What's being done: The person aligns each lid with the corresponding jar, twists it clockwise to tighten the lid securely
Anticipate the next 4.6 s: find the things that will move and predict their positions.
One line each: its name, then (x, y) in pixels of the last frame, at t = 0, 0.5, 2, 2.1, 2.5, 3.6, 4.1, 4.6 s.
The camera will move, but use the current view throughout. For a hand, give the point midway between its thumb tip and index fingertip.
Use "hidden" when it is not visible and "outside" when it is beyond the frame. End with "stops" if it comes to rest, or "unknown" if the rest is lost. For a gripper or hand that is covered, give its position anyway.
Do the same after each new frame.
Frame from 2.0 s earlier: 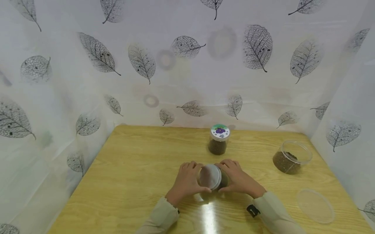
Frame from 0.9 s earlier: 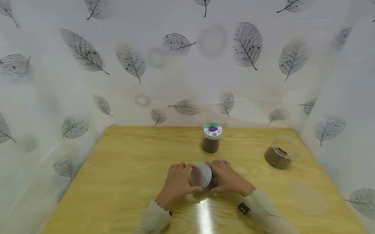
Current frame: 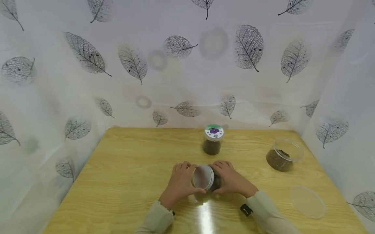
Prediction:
silver metal lid: (203, 177) (203, 178) (201, 168) (198, 164) (186, 154) (157, 151) (153, 154) (152, 154)
small clear jar with dark contents: (215, 181) (215, 181) (202, 182) (199, 178) (187, 166) (159, 161) (155, 164) (154, 165)
left hand: (201, 180) (201, 179) (194, 173) (190, 169) (179, 159) (150, 157) (145, 160) (144, 161)
right hand: (210, 180) (210, 180) (205, 172) (202, 168) (191, 157) (162, 154) (157, 156) (156, 157)

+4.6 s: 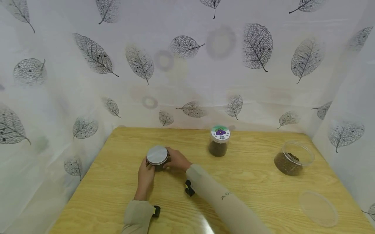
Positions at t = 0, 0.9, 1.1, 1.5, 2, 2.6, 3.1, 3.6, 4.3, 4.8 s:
translucent plastic lid: (319, 209) (319, 209) (319, 209) (319, 209) (319, 209) (319, 209) (319, 209) (319, 209) (314, 200) (314, 200)
left hand: (149, 161) (161, 158) (175, 160) (202, 166) (224, 167) (254, 159) (272, 154) (281, 155) (288, 157) (290, 158)
right hand: (162, 158) (178, 161) (188, 166) (212, 173) (244, 173) (281, 173) (301, 179) (306, 186) (304, 194) (304, 197)

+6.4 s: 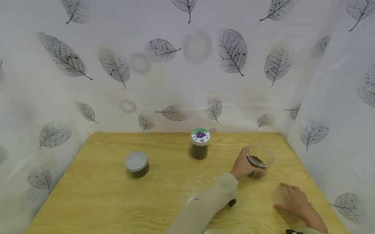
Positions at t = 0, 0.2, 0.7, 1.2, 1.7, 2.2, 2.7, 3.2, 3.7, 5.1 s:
wide clear jar with brown pellets: (259, 161) (256, 163) (248, 165) (238, 170) (229, 176) (221, 180) (217, 181) (216, 180) (215, 180) (211, 181)
translucent plastic lid: (283, 198) (279, 195) (272, 190) (264, 187) (255, 185) (246, 184) (243, 179) (241, 170) (234, 170) (220, 175)
left hand: (258, 159) (255, 161) (247, 164) (238, 169) (228, 174) (221, 178) (216, 178) unknown
right hand: (277, 194) (274, 193) (268, 188) (259, 185) (250, 184) (241, 183) (238, 175) (235, 167) (227, 167) (214, 175)

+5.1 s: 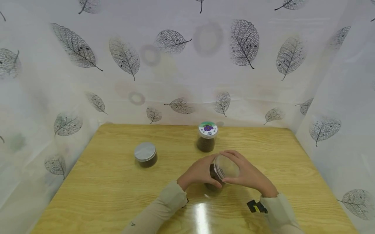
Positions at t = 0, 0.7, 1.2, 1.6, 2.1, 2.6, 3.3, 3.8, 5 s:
translucent plastic lid: (227, 167) (231, 168) (231, 170) stops
right hand: (221, 167) (224, 167) (225, 169) (226, 170) (228, 172) (229, 172) (230, 169) (232, 167) (234, 172)

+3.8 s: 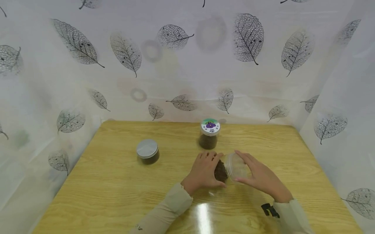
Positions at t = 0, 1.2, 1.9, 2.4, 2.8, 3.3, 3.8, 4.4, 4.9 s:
right hand: (235, 165) (237, 170) stops

